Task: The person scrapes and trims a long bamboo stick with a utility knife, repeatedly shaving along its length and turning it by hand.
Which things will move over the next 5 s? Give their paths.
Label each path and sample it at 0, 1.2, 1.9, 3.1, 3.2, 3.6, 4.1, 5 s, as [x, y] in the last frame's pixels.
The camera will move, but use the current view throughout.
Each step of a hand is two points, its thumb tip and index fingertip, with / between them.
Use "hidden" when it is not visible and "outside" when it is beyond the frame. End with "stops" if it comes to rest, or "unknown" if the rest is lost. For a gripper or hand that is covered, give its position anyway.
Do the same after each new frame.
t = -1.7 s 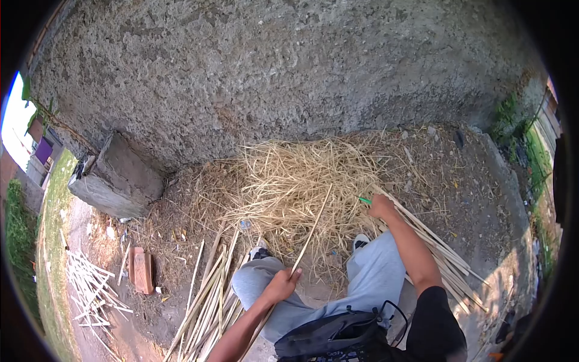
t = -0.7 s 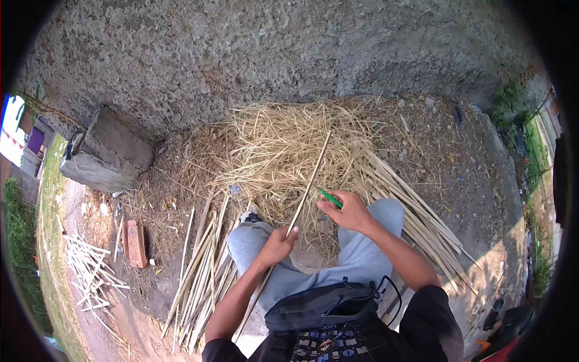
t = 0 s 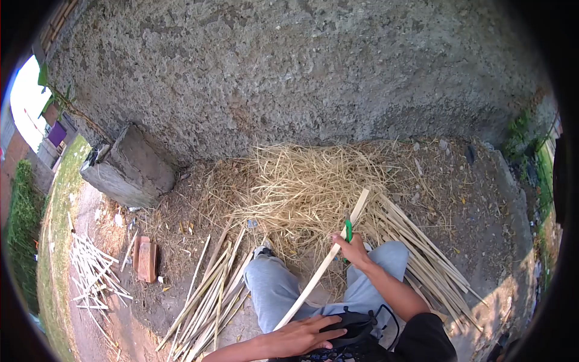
long bamboo stick: [308, 290] [311, 282] [294, 265] [295, 276] [294, 276] [282, 275] [290, 271] [295, 274]
green utility knife: [349, 233] [361, 225] [359, 226] [347, 233] [346, 232] [381, 196] [340, 229] [328, 249]
left hand: [331, 348]/[343, 331] [276, 335]/[278, 331] [297, 270]/[290, 270] [300, 279]/[292, 282] [299, 279]/[291, 282] [278, 288]/[271, 290] [283, 278]/[286, 283] [289, 276]/[288, 290]
right hand: [334, 237]/[334, 240] [349, 225]/[348, 230] [345, 227]/[352, 218] [341, 239]/[347, 232] [343, 233]/[350, 229] [382, 197]/[384, 210] [337, 232]/[338, 224] [328, 252]/[332, 248]

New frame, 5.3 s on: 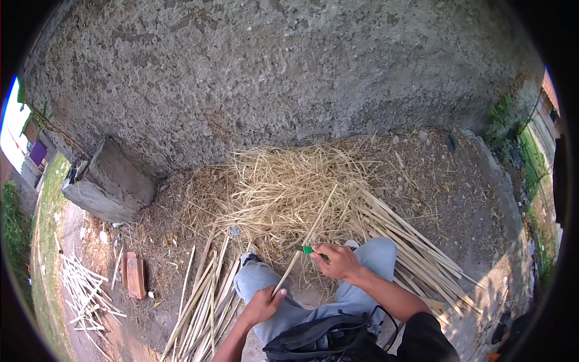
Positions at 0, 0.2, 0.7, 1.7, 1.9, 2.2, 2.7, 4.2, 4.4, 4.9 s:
long bamboo stick: [281, 282] [282, 278] [275, 279] [277, 280] [276, 281] [271, 285] [265, 286] [265, 287] [264, 285] [273, 285]
green utility knife: [314, 252] [311, 251] [309, 230] [305, 252] [304, 253] [314, 224] [352, 194] [341, 196] [321, 217] [300, 258]
left hand: [283, 288]/[277, 298] [280, 286]/[276, 297] [272, 286]/[272, 303] [271, 285]/[272, 303] [272, 287]/[272, 304] [269, 288]/[267, 305] [260, 291]/[260, 309] [260, 293]/[261, 309] [257, 290]/[261, 308] [267, 288]/[281, 298]
right hand: [313, 256]/[317, 251] [311, 254]/[314, 250] [312, 237]/[314, 231] [305, 257]/[309, 253] [305, 257]/[308, 252] [312, 234]/[314, 229] [351, 194]/[356, 196] [340, 196]/[344, 200] [319, 219]/[323, 221] [300, 263]/[303, 257]

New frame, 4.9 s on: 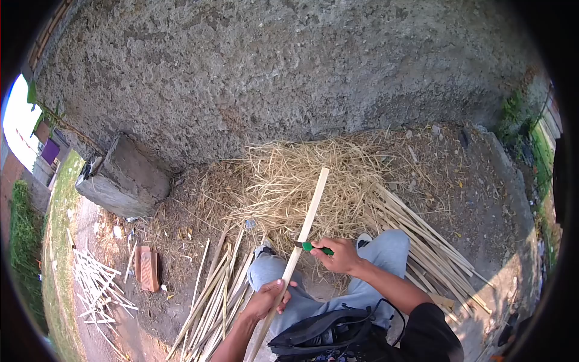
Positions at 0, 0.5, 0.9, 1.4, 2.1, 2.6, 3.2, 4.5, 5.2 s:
green utility knife: [314, 248] [313, 252] [314, 251] [315, 252] [313, 245] [319, 224] [372, 190] [319, 245] [324, 249]
left hand: [281, 278]/[294, 288] [279, 279]/[286, 294] [283, 278]/[290, 294] [283, 277]/[287, 291] [280, 278]/[284, 288] [282, 280]/[284, 288] [282, 285]/[283, 295] [288, 267]/[290, 285] [289, 270]/[291, 289]
right hand: [313, 253]/[317, 247] [313, 258]/[318, 254] [314, 256]/[317, 250] [316, 258]/[320, 251] [315, 250]/[316, 243] [322, 229]/[324, 223] [372, 192]/[377, 192] [318, 249]/[323, 244] [323, 253]/[328, 249]

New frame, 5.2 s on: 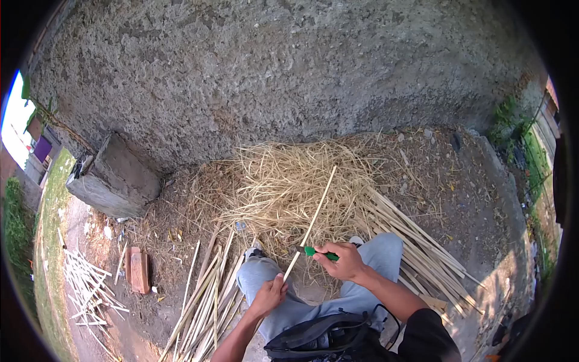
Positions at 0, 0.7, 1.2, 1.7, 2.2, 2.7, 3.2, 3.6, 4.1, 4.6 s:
long bamboo stick: [287, 273] [280, 294] [285, 281] [286, 279] [291, 275] [287, 280] [279, 279] [270, 253] [293, 225] [289, 212]
green utility knife: [317, 252] [369, 185] [330, 226] [347, 221] [320, 255] [317, 243] [343, 205] [368, 199] [378, 201] [391, 200]
left hand: [281, 273]/[283, 293] [272, 295]/[275, 313] [277, 289]/[288, 301] [280, 284]/[292, 295] [284, 280]/[292, 293] [279, 286]/[285, 298] [272, 279]/[277, 292] [279, 256]/[271, 248] [306, 230]/[310, 215] [285, 216]/[283, 206]
right hand: [316, 256]/[320, 252] [365, 186]/[370, 190] [330, 230]/[335, 227] [345, 225]/[351, 219] [317, 259]/[320, 253] [320, 243]/[324, 238] [341, 206]/[346, 206] [372, 183]/[361, 190] [369, 190]/[365, 196] [391, 186]/[385, 188]

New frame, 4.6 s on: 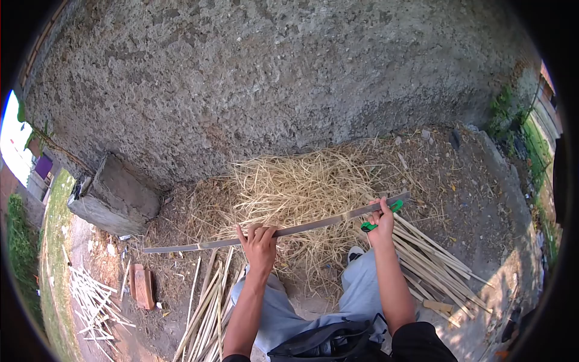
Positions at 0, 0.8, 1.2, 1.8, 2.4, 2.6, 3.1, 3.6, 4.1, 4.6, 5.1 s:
long bamboo stick: [280, 233] [296, 235] [290, 237] [288, 238] [278, 242] [279, 242] [285, 247] [280, 244] [272, 224] [297, 139] [326, 117]
green utility knife: [386, 213] [391, 206] [386, 209] [385, 204] [363, 213] [356, 217] [333, 231] [330, 235] [332, 229] [353, 216] [364, 212]
left hand: [277, 237]/[273, 227] [279, 248]/[274, 244] [277, 247]/[271, 245] [279, 248]/[273, 245] [279, 247]/[274, 244] [283, 246]/[275, 243] [291, 253]/[285, 244] [287, 246]/[284, 243] [274, 231]/[265, 225] [281, 241]/[273, 233] [285, 244]/[281, 238]
right hand: [386, 198]/[380, 201] [374, 200]/[373, 199] [372, 202]/[369, 201] [370, 203]/[367, 208] [344, 221]/[351, 221] [341, 225]/[349, 217] [328, 236]/[330, 225] [334, 235]/[330, 230] [335, 233]/[331, 224] [337, 217]/[344, 215] [353, 207]/[357, 203]

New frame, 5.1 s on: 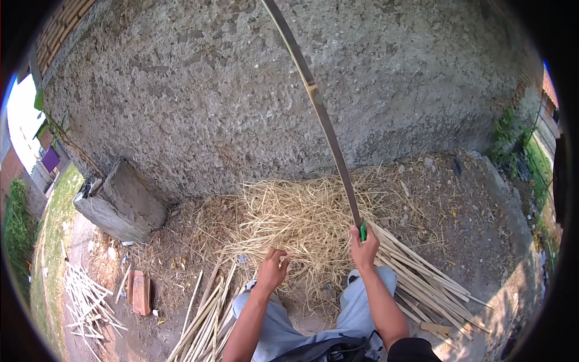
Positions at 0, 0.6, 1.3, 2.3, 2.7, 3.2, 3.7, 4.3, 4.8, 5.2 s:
long bamboo stick: [333, 145] [307, 162] [295, 171] [271, 225] [289, 260] [299, 260] [306, 270] [302, 279] [300, 293] [286, 273]
green utility knife: [364, 233] [362, 236] [360, 237] [348, 245] [344, 254] [340, 253] [312, 282] [322, 262] [348, 228] [329, 244]
left hand: [289, 260]/[285, 255] [270, 249]/[271, 248] [273, 251]/[274, 254] [241, 252]/[231, 236] [237, 276]/[228, 276] [292, 297]/[279, 300] [305, 300]/[294, 301] [296, 304]/[289, 305] [277, 333]/[271, 333] [274, 323]/[269, 321]
right hand: [353, 227]/[357, 225] [353, 233]/[361, 226] [350, 234]/[359, 228] [341, 244]/[345, 237] [343, 248]/[345, 244] [335, 254]/[339, 252] [317, 289]/[321, 286] [331, 267]/[332, 268] [356, 236]/[356, 235] [331, 251]/[335, 252]

